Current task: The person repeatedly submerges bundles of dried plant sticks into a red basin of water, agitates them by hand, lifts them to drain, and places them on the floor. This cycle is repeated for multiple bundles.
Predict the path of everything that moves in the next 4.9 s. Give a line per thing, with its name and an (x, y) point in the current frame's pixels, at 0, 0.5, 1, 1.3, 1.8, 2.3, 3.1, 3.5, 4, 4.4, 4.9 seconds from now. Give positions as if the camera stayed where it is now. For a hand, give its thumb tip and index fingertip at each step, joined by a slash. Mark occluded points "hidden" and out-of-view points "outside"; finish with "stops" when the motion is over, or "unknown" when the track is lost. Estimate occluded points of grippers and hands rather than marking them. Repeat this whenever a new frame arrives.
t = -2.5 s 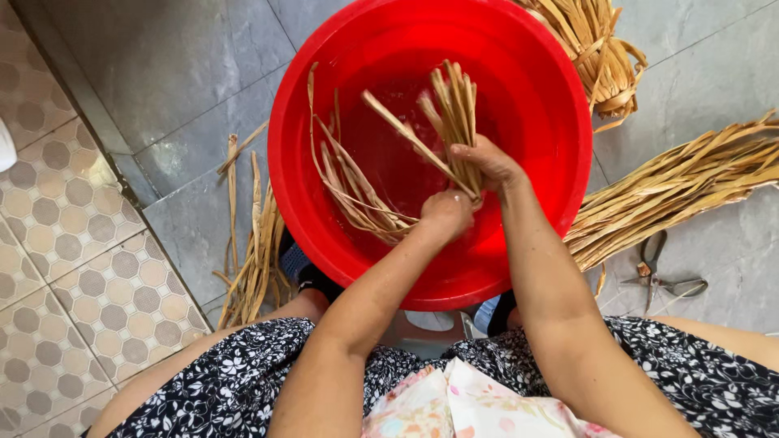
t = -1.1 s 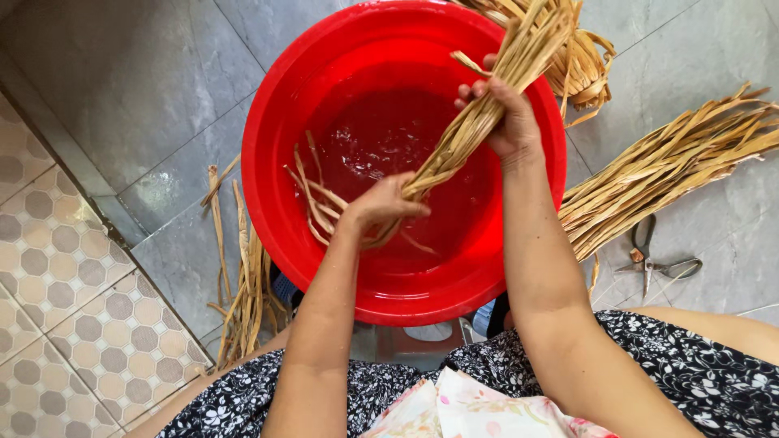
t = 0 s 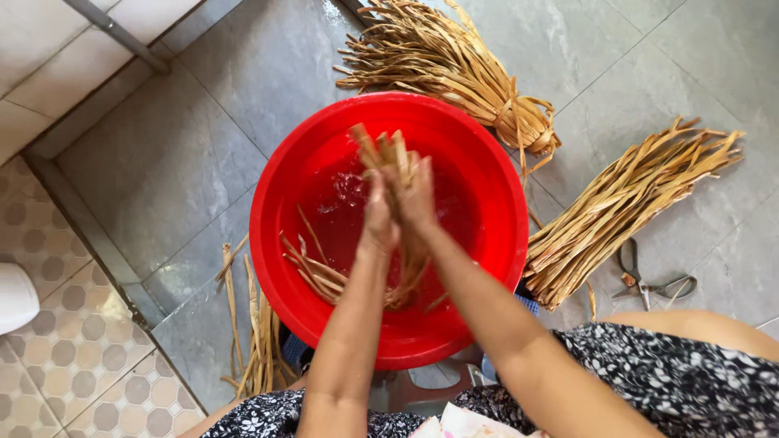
bundle of dried plant stalks: (408, 225) (412, 228) (419, 234) (418, 250) (420, 232) (401, 246) (417, 240) (398, 252) (360, 220) (370, 232) (379, 247)
left hand: (363, 168)/(391, 156) (366, 171)/(400, 159) (371, 182)/(393, 176) (376, 192)/(392, 179) (370, 184)/(361, 175) (359, 197)/(395, 201) (363, 203)/(393, 203) (396, 217)/(402, 223) (324, 167)/(339, 172) (325, 212)/(333, 213) (363, 235)/(371, 235)
right hand: (374, 172)/(396, 156) (391, 151)/(412, 128) (393, 158)/(409, 141) (362, 180)/(371, 158) (401, 209)/(401, 193) (398, 201)/(394, 208) (420, 198)/(416, 203) (393, 230)/(397, 231) (370, 257)/(367, 226) (413, 237)/(412, 229) (411, 237)/(408, 224)

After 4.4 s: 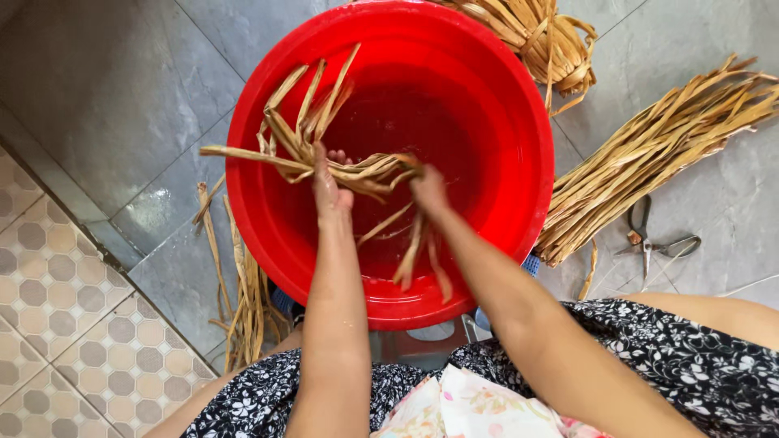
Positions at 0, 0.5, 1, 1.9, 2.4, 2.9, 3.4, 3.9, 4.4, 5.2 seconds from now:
bundle of dried plant stalks: (365, 173) (374, 190) (367, 172) (367, 163) (328, 180) (374, 174) (345, 167) (339, 176) (354, 189) (423, 197)
left hand: (316, 148)/(324, 149) (357, 176)/(366, 175) (358, 157)/(370, 156) (373, 172)/(379, 170) (351, 174)/(359, 173) (378, 188)/(382, 193) (371, 174)/(379, 177) (351, 199)/(347, 200) (354, 167)/(352, 165) (418, 238)/(413, 228)
right hand: (411, 180)/(410, 170) (410, 180)/(407, 165) (395, 163)/(400, 160) (417, 160)/(412, 160) (333, 218)/(332, 200) (450, 143)/(449, 142) (361, 186)/(364, 178) (371, 204)/(370, 162) (399, 204)/(400, 196) (412, 189)/(410, 194)

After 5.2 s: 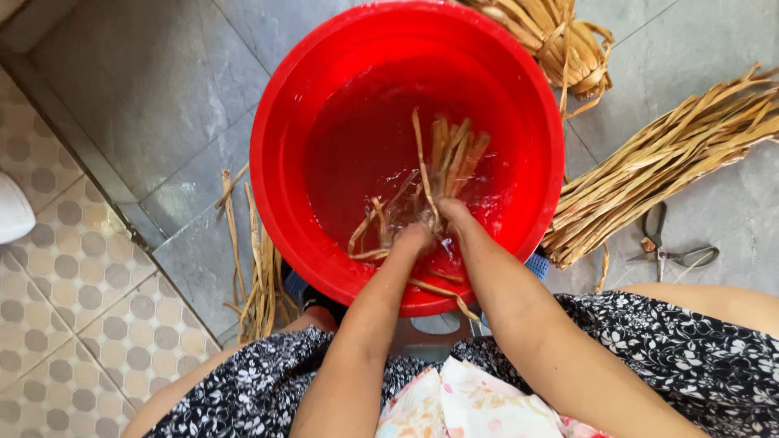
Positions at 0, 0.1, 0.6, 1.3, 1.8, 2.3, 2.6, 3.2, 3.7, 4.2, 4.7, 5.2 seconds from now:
bundle of dried plant stalks: (436, 201) (436, 199) (442, 134) (430, 130) (470, 162) (475, 165) (487, 176) (452, 182) (420, 171) (416, 161) (431, 185) (498, 137)
left hand: (428, 239)/(424, 231) (427, 240)/(425, 235) (479, 180)/(469, 156) (450, 109)/(395, 52) (503, 162)/(441, 82) (420, 110)/(431, 89) (450, 146)/(459, 151) (497, 179)/(465, 101) (445, 189)/(457, 140) (442, 180)/(451, 144) (448, 216)/(465, 181) (454, 202)/(464, 164)
right hand: (426, 193)/(423, 198) (423, 190)/(424, 189) (420, 128)/(411, 89) (423, 188)/(423, 124) (447, 150)/(450, 101) (454, 157)/(443, 108) (487, 140)/(477, 92) (432, 193)/(410, 101) (443, 151)/(442, 122) (452, 141)/(447, 115) (457, 228)/(406, 163) (555, 62)/(556, 54)

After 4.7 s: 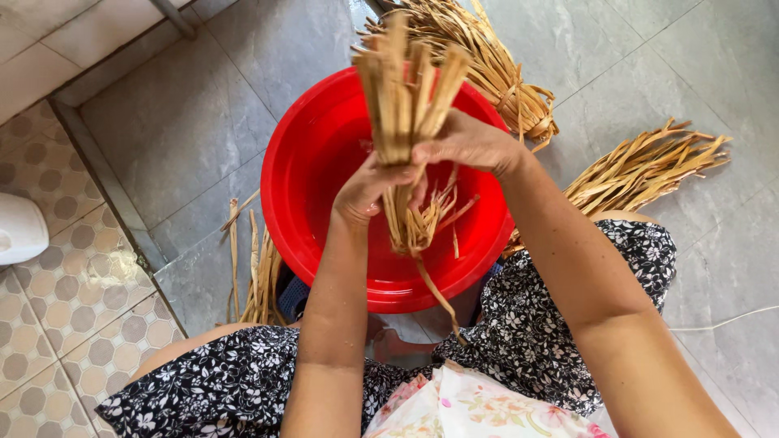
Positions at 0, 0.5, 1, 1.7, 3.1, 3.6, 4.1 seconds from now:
bundle of dried plant stalks: (402, 146) (448, 121) (426, 125) (409, 174) hidden (650, 165) (566, 224)
left hand: (414, 173)/(427, 154) (423, 189)/(430, 160) (353, 180)/(320, 124) (399, 227)/(382, 203) (370, 176)/(359, 151) (367, 183)/(361, 165) (328, 178)/(323, 159)
right hand: (417, 156)/(384, 134) (466, 46)/(469, 49) (495, 53)/(503, 48) (428, 192)/(430, 181) unknown

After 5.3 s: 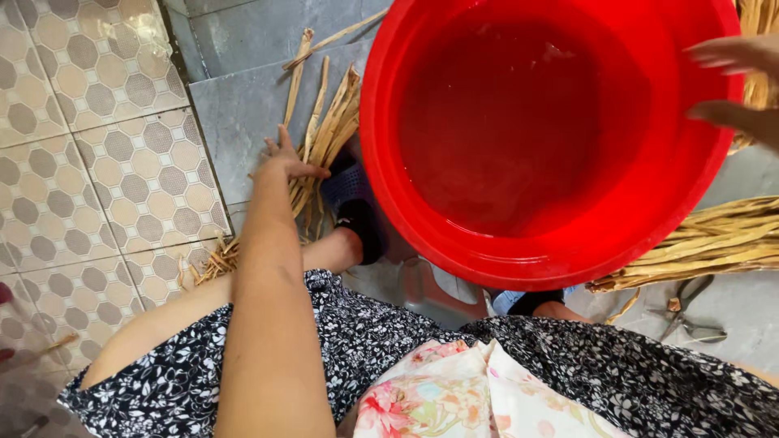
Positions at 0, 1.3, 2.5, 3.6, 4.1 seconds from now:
bundle of dried plant stalks: (310, 164) hidden (585, 124) (493, 175) (626, 137)
right hand: (635, 133)/(637, 70) (565, 90)/(552, 21) (606, 86)/(619, 72) (505, 173)/(508, 172) (585, 91)/(594, 74)

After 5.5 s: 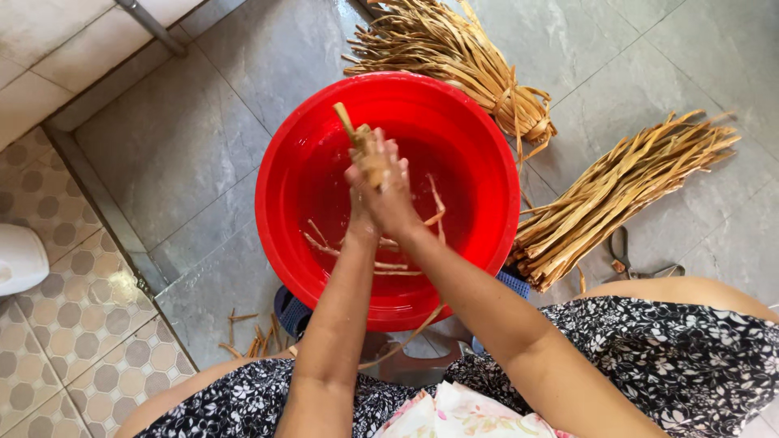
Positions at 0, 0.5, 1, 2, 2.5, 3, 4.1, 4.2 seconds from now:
bundle of dried plant stalks: (375, 183) (386, 188) (343, 191) (347, 163) (345, 188) (378, 209) (348, 222) (372, 209)
left hand: (363, 157)/(392, 146) (392, 156)/(389, 142) (346, 169)/(360, 145) (362, 144)/(364, 150) (336, 148)/(339, 150) (379, 200)/(384, 210) (370, 217)/(379, 221) (384, 214)/(392, 221)
right hand: (373, 152)/(391, 123) (406, 155)/(383, 148) (336, 202)/(355, 158) (376, 172)/(352, 170) (398, 170)/(396, 149) (413, 188)/(415, 188) (352, 228)/(356, 229) (384, 203)/(382, 217)

